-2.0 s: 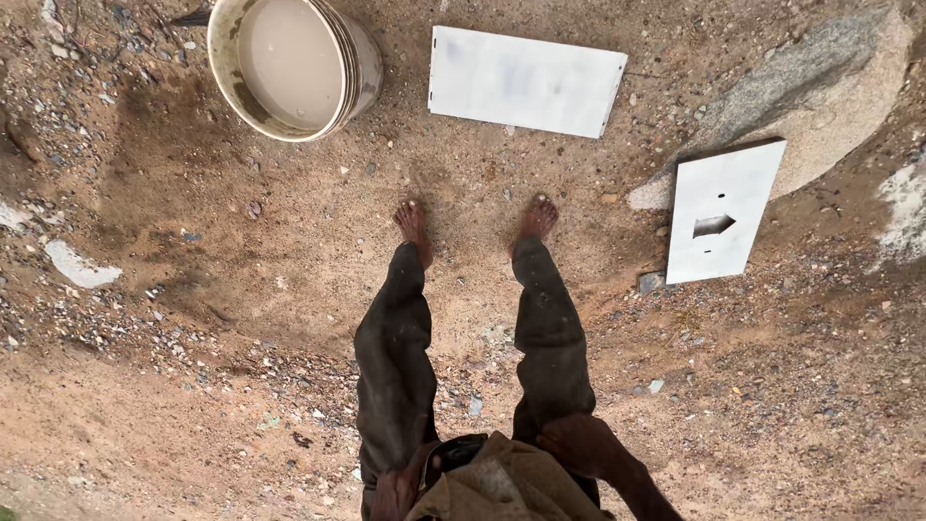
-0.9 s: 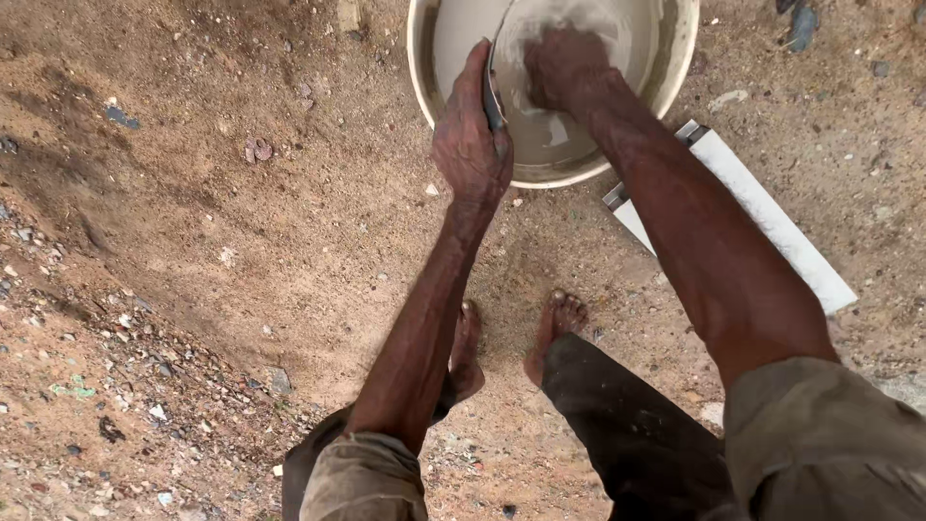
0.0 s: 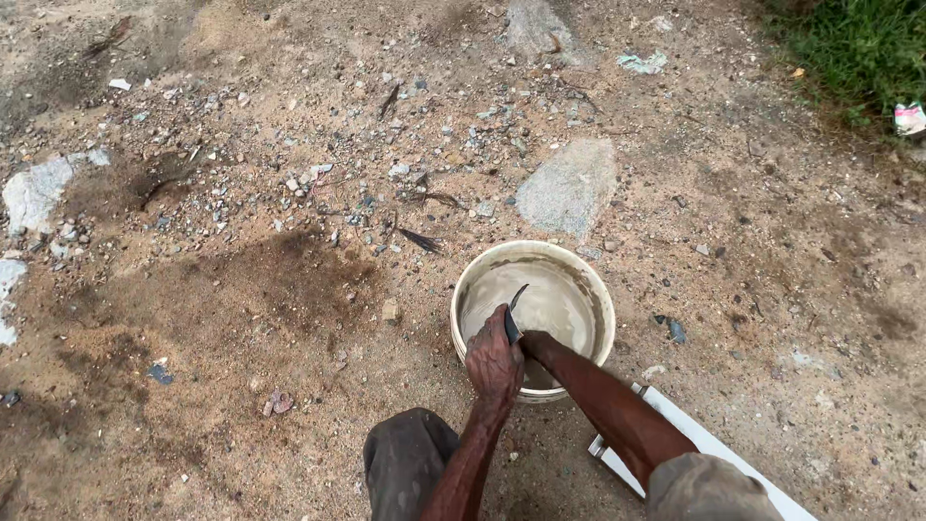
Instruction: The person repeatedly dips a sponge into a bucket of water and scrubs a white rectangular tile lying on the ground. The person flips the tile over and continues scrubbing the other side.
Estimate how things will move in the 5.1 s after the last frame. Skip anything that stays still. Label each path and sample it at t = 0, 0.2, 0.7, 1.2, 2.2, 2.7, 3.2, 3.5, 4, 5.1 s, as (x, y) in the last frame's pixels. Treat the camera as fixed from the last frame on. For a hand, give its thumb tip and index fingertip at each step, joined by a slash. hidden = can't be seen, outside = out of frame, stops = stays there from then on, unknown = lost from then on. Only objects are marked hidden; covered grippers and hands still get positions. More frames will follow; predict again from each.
green scrubbing cloth: hidden hidden (660, 367) (644, 446) (672, 426) (657, 477) outside outside (609, 450) hidden
black folded sandpaper: (512, 316) (512, 307) (500, 312) (475, 310) (464, 314) (450, 307) (435, 311) (444, 312) (466, 315) (657, 485)
left hand: (506, 336)/(500, 305) (503, 321)/(496, 298) (486, 320)/(481, 302) (461, 317)/(457, 302) (450, 315)/(444, 310) (435, 315)/(428, 312) (414, 314)/(414, 318) (430, 313)/(423, 308) (456, 309)/(448, 301) (661, 466)/(638, 480)
right hand: (497, 356)/(499, 360) (509, 339)/(511, 337) (707, 370)/(656, 338) (610, 446)/(639, 427) (644, 407)/(672, 388) (622, 492)/(642, 466) outside (784, 520)/outside (590, 458)/(607, 427) (685, 508)/(676, 479)

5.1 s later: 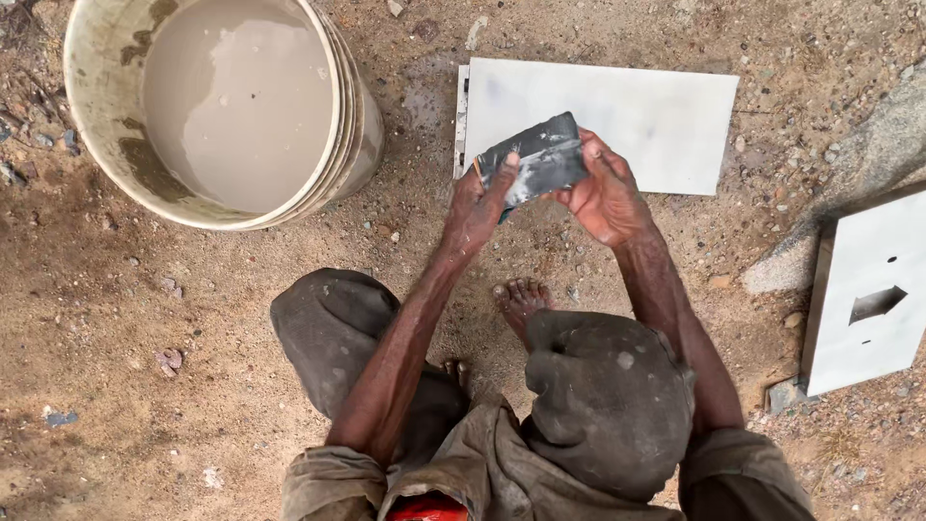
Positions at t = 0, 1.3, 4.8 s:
green scrubbing cloth: hidden (674, 181) (574, 142)
black folded sandpaper: (532, 162) (682, 162) (685, 147)
left hand: (520, 146)/(515, 170) (697, 195)/(697, 182) (600, 143)/(607, 116)
right hand: (564, 164)/(554, 137) (639, 173)/(695, 149) (673, 121)/(721, 118)

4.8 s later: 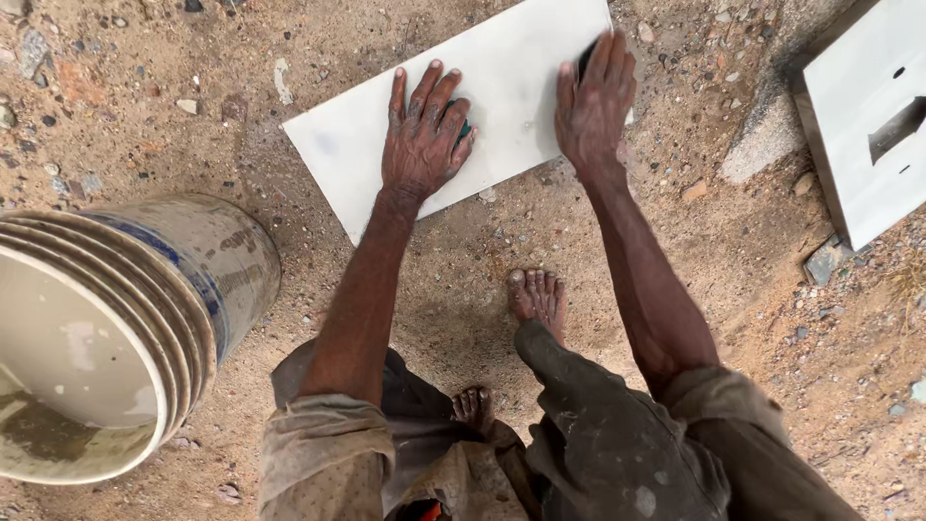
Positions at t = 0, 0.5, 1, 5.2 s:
green scrubbing cloth: (462, 129) (463, 129) (461, 128) (462, 72)
black folded sandpaper: (590, 61) (582, 44) (574, 28) hidden
left hand: (490, 114)/(479, 84) (490, 115)/(480, 83) (491, 113)/(480, 81) (457, 44)/(456, 17)

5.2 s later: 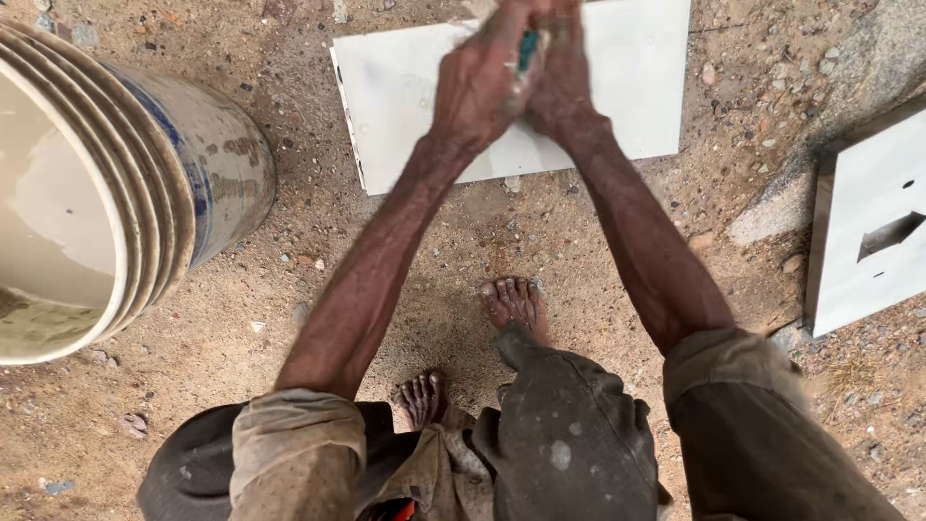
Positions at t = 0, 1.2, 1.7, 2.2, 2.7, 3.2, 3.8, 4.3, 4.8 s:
black folded sandpaper: hidden (484, 44) (529, 32) (542, 35) (678, 21) (472, 51) (374, 56) (620, 31) (600, 36)
left hand: (530, 21)/outside (517, 159)/(523, 134) (525, 152)/(528, 125) (512, 155)/(514, 134) (504, 158)/(501, 134) (511, 154)/(514, 122) (516, 149)/(518, 114) (500, 162)/(497, 141) (495, 162)/(491, 142)
right hand: (487, 46)/outside (434, 58)/outside (484, 43)/(508, 6) (505, 45)/outside (591, 39)/outside (451, 69)/(466, 8) (382, 84)/(379, 16) (581, 49)/outside (589, 41)/outside

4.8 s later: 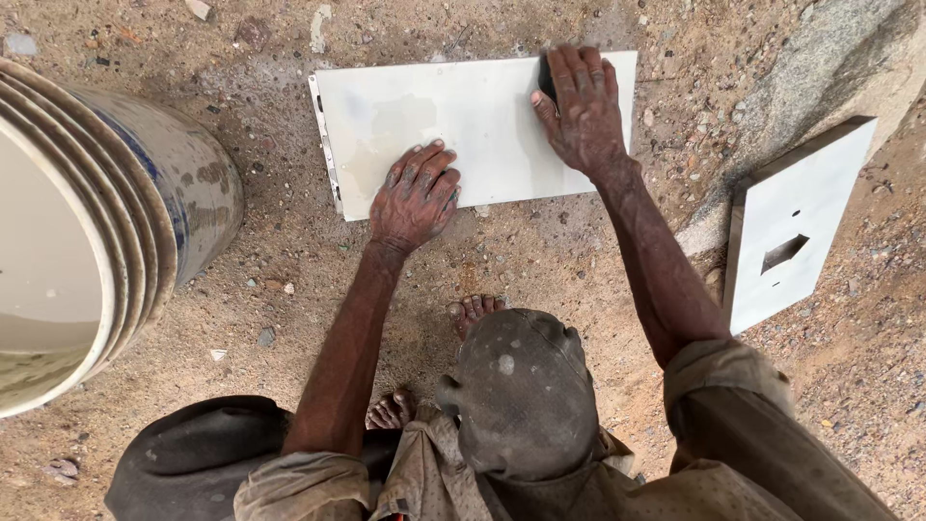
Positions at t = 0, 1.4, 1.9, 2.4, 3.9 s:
black folded sandpaper: (556, 75) (433, 76) (587, 66) (563, 74) (608, 68)
left hand: (461, 186)/(458, 167) (486, 180)/(488, 143) (475, 180)/(474, 154) (460, 189)/(459, 167) (465, 187)/(465, 165)
right hand: (547, 80)/(575, 31) (385, 92)/(395, 29) (522, 72)/(556, 20) (556, 79)/(588, 28) (558, 74)/(598, 20)

